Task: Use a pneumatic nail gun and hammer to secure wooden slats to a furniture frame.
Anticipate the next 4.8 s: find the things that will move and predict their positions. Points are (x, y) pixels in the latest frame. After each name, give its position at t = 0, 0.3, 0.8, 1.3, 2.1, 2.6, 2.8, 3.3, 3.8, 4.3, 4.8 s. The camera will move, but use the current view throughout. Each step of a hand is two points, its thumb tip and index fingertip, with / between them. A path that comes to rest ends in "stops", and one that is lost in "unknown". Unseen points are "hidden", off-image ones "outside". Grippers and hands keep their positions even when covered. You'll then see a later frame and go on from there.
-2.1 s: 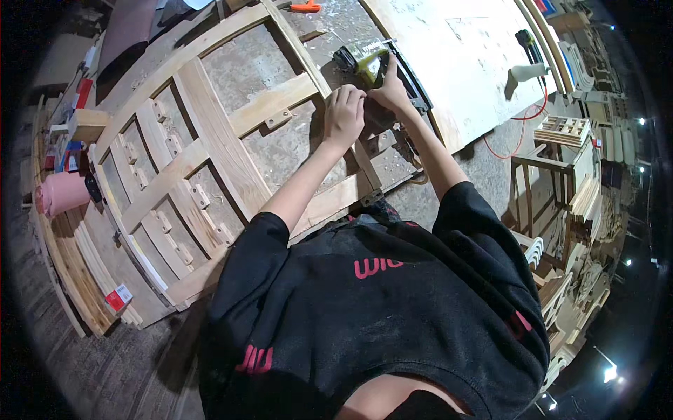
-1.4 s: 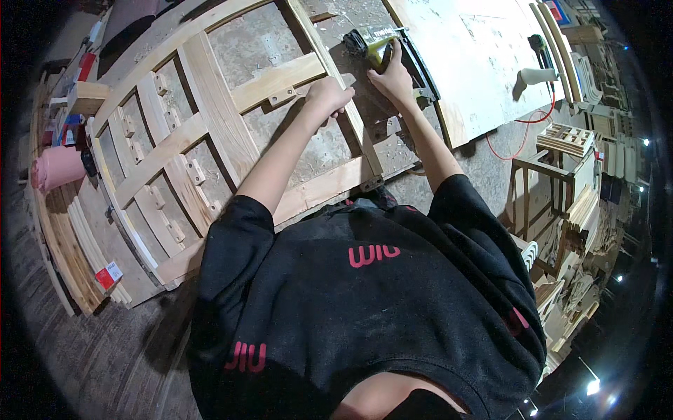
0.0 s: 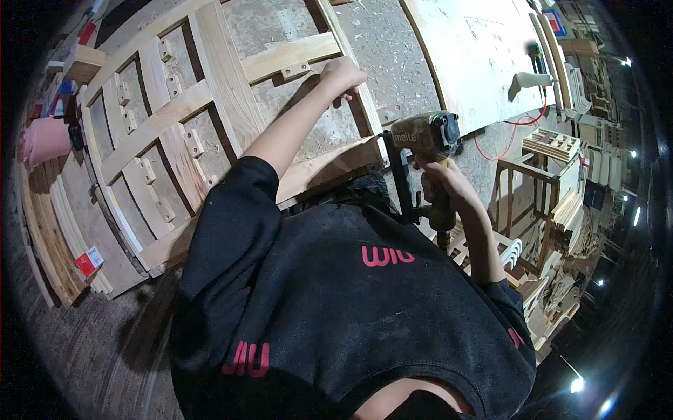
olive-green pneumatic nail gun: (426, 157) (421, 163) (418, 166) (419, 179) (420, 185) (422, 183) (428, 177) (428, 135) (399, 54) (380, 33) (379, 42)
left hand: (366, 70)/(353, 87) (365, 74)/(356, 88) (362, 76)/(356, 87) (367, 72)/(355, 86) (359, 76)/(357, 86) (366, 70)/(354, 85) (366, 72)/(354, 87) (338, 61)/(325, 42) (313, 68)/(304, 36) (322, 70)/(309, 37) (322, 70)/(306, 36)
right hand: (422, 163)/(422, 173) (418, 171)/(418, 180) (412, 175)/(410, 172) (409, 187)/(412, 192) (409, 190)/(412, 195) (409, 193)/(415, 200) (423, 180)/(423, 188) (426, 138)/(423, 142) (392, 49)/(400, 63) (372, 30)/(381, 43) (371, 40)/(380, 53)

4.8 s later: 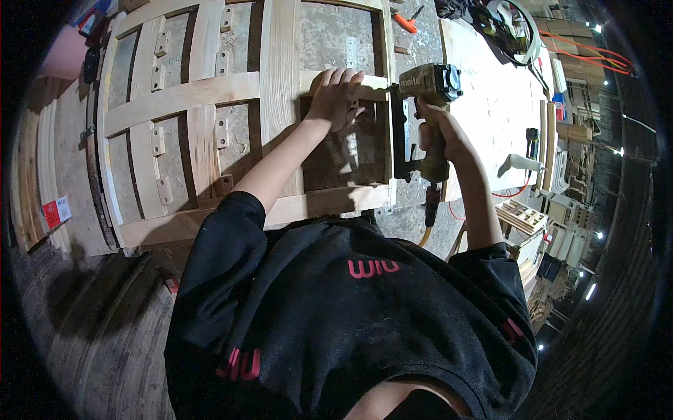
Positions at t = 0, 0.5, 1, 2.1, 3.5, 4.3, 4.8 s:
olive-green pneumatic nail gun: (427, 107) (428, 114) (441, 81) (417, 6) (414, 12) (418, 19) (404, 132)
left hand: (361, 107)/(362, 71) (361, 104)/(363, 71) (348, 66)/(351, 54) outside outside outside (279, 39)/(267, 19)
right hand: (422, 103)/(423, 116) (423, 110)/(427, 124) (439, 75)/(436, 87) outside/(415, 5) outside/(416, 9) (416, 6)/(415, 23) (398, 130)/(405, 146)

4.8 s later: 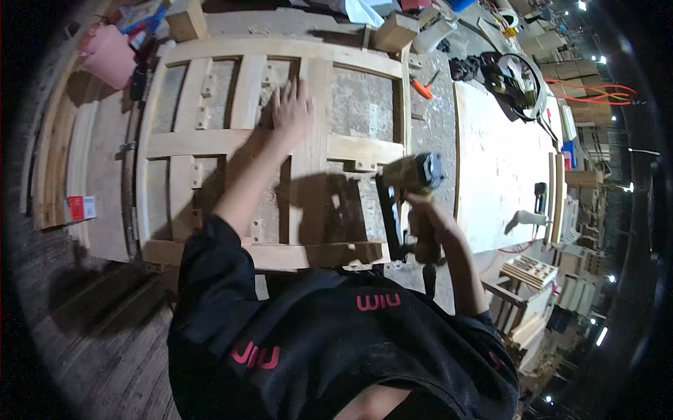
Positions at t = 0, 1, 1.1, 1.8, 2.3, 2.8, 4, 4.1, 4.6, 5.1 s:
olive-green pneumatic nail gun: (414, 195) (367, 214) (343, 213) (276, 229) (261, 235) (290, 229) (175, 47) (176, 46) (181, 43) (176, 49)
left hand: (311, 100)/(301, 79) (190, 216)/(190, 208) (170, 209)/(168, 199) (182, 73)/(186, 61) (198, 62)/(196, 48) (175, 101)/(164, 84) (179, 99)/(172, 81) (177, 100)/(171, 83) (180, 101)/(176, 86) (169, 97)/(171, 85)
right hand: (409, 194)/(414, 208) (353, 219)/(366, 214) (332, 220)/(338, 221) (257, 230)/(267, 226) (249, 249)/(254, 241) (278, 235)/(299, 233) (168, 43)/(179, 53) (170, 40)/(180, 52) (173, 36)/(185, 50) (171, 42)/(180, 53)

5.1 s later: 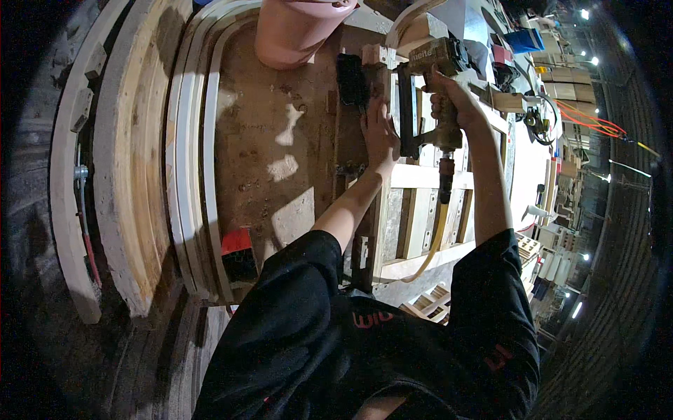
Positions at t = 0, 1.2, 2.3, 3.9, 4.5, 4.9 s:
olive-green pneumatic nail gun: (433, 82) (442, 132) (428, 198) (405, 294) (402, 300) (402, 304)
right hand: (431, 71)/(430, 85) (440, 125)/(438, 143) (426, 191)/(422, 204) (400, 308)/(398, 299) (392, 308)/(394, 306) (392, 310)/(394, 309)

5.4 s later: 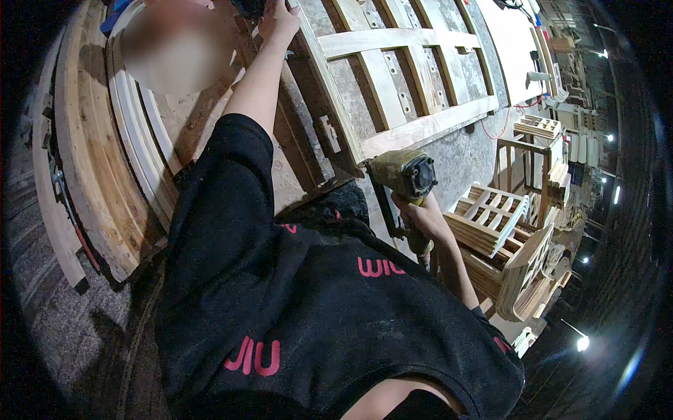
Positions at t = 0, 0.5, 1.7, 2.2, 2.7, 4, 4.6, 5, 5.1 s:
olive-green pneumatic nail gun: (406, 187) (429, 125) (409, 113) (412, 111) (409, 107) (409, 109) (407, 111) (460, 113) (469, 104)
right hand: (397, 197)/(400, 197) (423, 127)/(425, 136) (404, 117)/(412, 109) (406, 119)/(417, 108) (403, 117)/(411, 110) (403, 122)/(410, 113) (403, 123)/(404, 124) (455, 120)/(453, 129) (466, 110)/(463, 116)

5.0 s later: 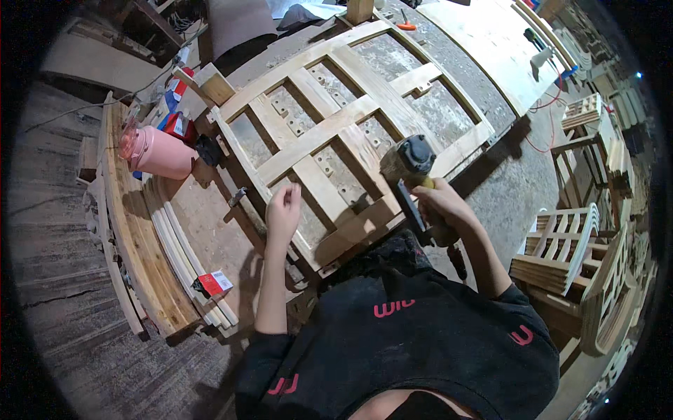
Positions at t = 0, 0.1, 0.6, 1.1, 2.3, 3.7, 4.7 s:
olive-green pneumatic nail gun: (415, 176) (426, 159) (412, 103) (395, 88) (402, 94) (422, 83) (440, 115)
left hand: (296, 187)/(293, 190) (304, 152)/(299, 151) (313, 111)/(310, 107) (302, 112)/(300, 111) (300, 111)/(298, 113) (299, 113)/(297, 115) (304, 112)/(302, 117)
right hand: (410, 189)/(415, 197) (422, 169)/(426, 176) (407, 107)/(414, 118) (390, 88)/(400, 101) (397, 95)/(405, 106) (420, 80)/(427, 89) (438, 121)/(441, 123)

